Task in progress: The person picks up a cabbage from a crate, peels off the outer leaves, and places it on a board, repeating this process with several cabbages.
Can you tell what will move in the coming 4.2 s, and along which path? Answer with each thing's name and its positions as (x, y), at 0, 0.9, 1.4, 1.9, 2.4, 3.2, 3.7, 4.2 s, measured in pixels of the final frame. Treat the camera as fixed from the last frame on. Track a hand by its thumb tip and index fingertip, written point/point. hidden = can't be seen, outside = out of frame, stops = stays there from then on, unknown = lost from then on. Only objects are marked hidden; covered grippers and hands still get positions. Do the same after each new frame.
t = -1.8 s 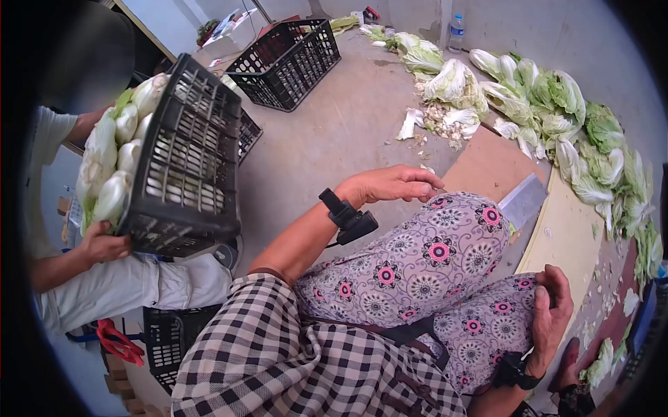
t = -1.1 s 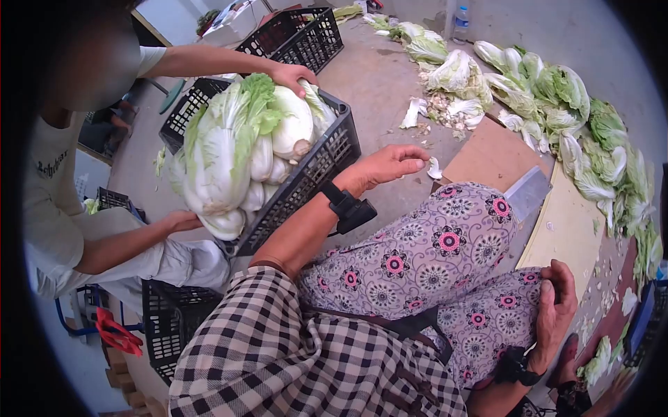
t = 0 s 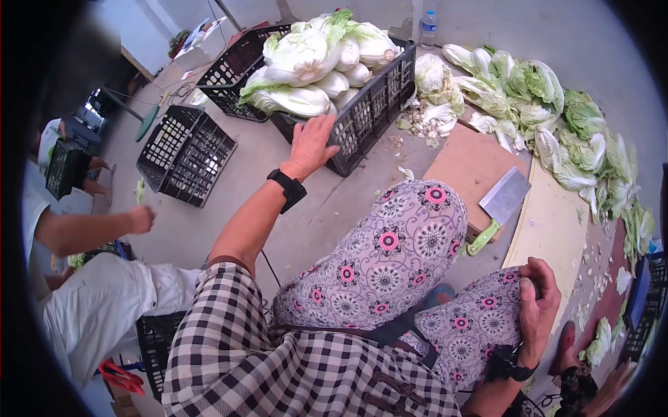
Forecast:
large leafy green napa cabbage: (305, 54) (298, 18) outside hidden hidden (660, 271) (628, 273) (586, 268)
left hand: (333, 149)/(334, 117) (294, 37)/(271, 19) outside (595, 220)/(633, 95) (574, 233)/(628, 117) (558, 265)/(627, 231) (609, 229)/(613, 173) (595, 200)/(587, 181)
right hand: (524, 284)/(532, 263) (523, 241)/(531, 222) (511, 247)/(530, 214) (548, 211)/(614, 187) (563, 208)/(609, 190) (617, 247)/(607, 211) (620, 290)/(617, 268) (565, 292)/(582, 294)

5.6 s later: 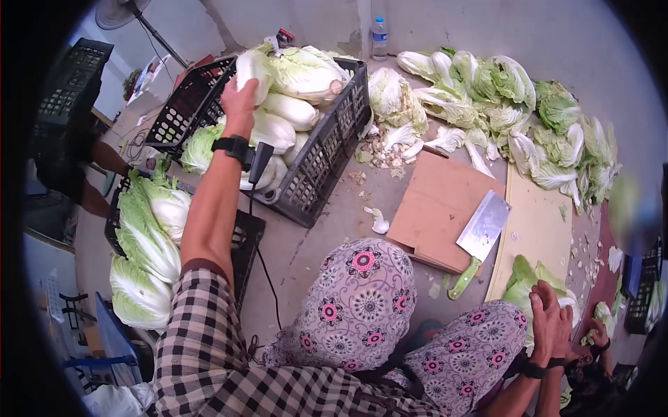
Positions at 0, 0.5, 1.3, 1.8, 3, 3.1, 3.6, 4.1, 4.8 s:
long pale napa cabbage: (255, 73) (455, 212) outside (438, 385) (542, 305) (525, 300) (545, 323) (588, 381) hidden
green frilly napa cabbage: (207, 148) (207, 148) (207, 148) (207, 148) (207, 148) (207, 148) (208, 171) (195, 161) outside
left hand: (259, 80)/(246, 72) (272, 143)/(352, 143) outside/(515, 310) (461, 390)/(499, 274) (324, 159)/(344, 158) (314, 170)/(329, 168) (230, 202)/(255, 161) (204, 170)/(182, 120) outside/(464, 227)
right hand: (535, 297)/(540, 284) (501, 358)/(593, 334) (510, 389)/(489, 327) (442, 385)/(489, 312) (543, 309)/(551, 306) (523, 308)/(529, 310) (516, 273)/(527, 257) (520, 269)/(540, 222) (580, 382)/(568, 256)

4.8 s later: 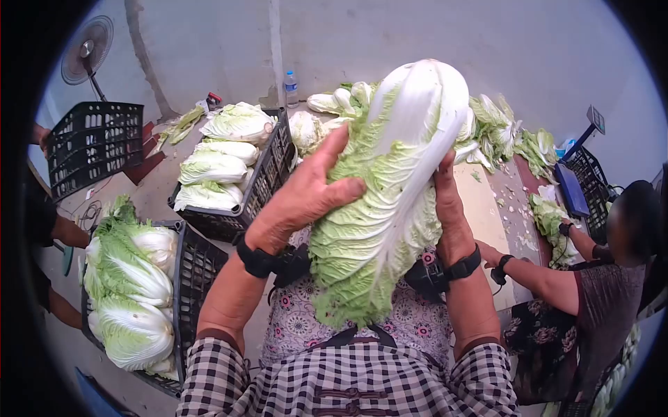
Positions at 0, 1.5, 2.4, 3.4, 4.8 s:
green frilly napa cabbage: (384, 193) (342, 254) (537, 165) (562, 256) (562, 256)
small pale loose-leaf napa cabbage: (213, 169) (213, 169) (213, 169) (213, 169) (263, 208)
left hand: (369, 183)/(344, 125) (362, 222)/(350, 174) (423, 165)/(406, 137) (250, 237)/(249, 228) (289, 229)/(239, 184)
right hand: (444, 156)/(410, 134) (416, 185)/(392, 170) (503, 164)/(492, 154) (479, 206)/(478, 202) (305, 267)/(336, 180)

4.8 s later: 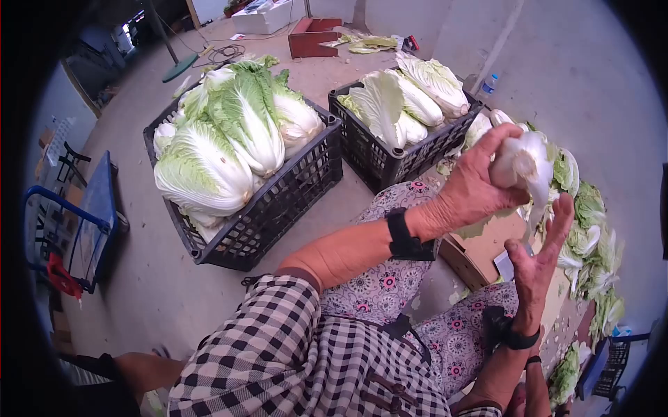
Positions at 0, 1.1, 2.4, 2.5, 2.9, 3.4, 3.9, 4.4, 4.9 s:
small pale loose-leaf napa cabbage: (519, 167) (531, 224) (544, 274) (544, 271) (582, 282) (541, 270) stops
left hand: (525, 200)/(519, 133) (535, 242)/(548, 187) (558, 244)/(559, 230) (556, 237)/(556, 225) (527, 150)/(526, 146) (414, 100)/(414, 85) (399, 126)/(419, 115) (389, 126)/(411, 111) (398, 124)/(418, 116)
right hand: (508, 238)/(565, 197) (570, 248)/(574, 221) (573, 277)/(563, 252) (582, 266)/(572, 244) (598, 293)/(595, 277) (559, 319)/(550, 323) (567, 271)/(564, 270) (565, 263)/(563, 261) (561, 270)/(560, 268)

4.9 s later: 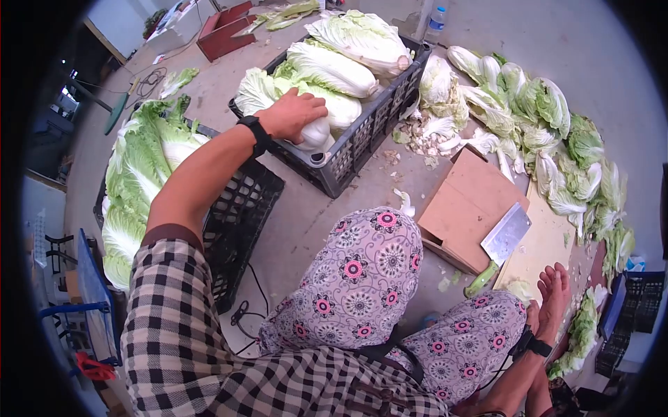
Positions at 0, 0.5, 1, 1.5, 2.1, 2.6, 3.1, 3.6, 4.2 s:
pale green loose-leaf napa cabbage: (284, 108) (276, 25) (519, 264) (471, 311) (488, 258) (503, 239) (564, 242) (557, 294) (519, 292)
left hand: (298, 136)/(322, 114) (210, 21)/(212, 4) (487, 390)/(571, 378) (511, 402)/(534, 305) (505, 400)/(558, 310) (554, 378)/(582, 281) (561, 385)/(579, 293) (561, 278)/(556, 232) (302, 112)/(303, 98)
right hand: (557, 272)/(557, 264) (567, 263)/(569, 249) (479, 356)/(596, 337) (590, 350)/(573, 312) (541, 363)/(538, 309) (551, 379)/(560, 305) (606, 339)/(610, 308) (583, 323)/(583, 318) (556, 303)/(557, 296)

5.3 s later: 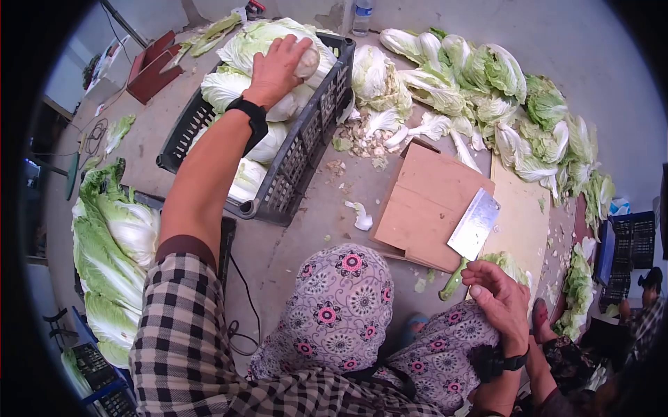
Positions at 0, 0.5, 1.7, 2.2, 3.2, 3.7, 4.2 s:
large white napa cabbage: (273, 50) (204, 27) (457, 394) (466, 405) (416, 346) (415, 326) (422, 349)
left hand: (299, 73)/(308, 41) (86, 54)/(103, 38) outside outside outside outside/(421, 357) outside/(440, 364)
right hand: (472, 289)/(471, 267) (485, 304)/(493, 264) outside/(552, 407) unknown

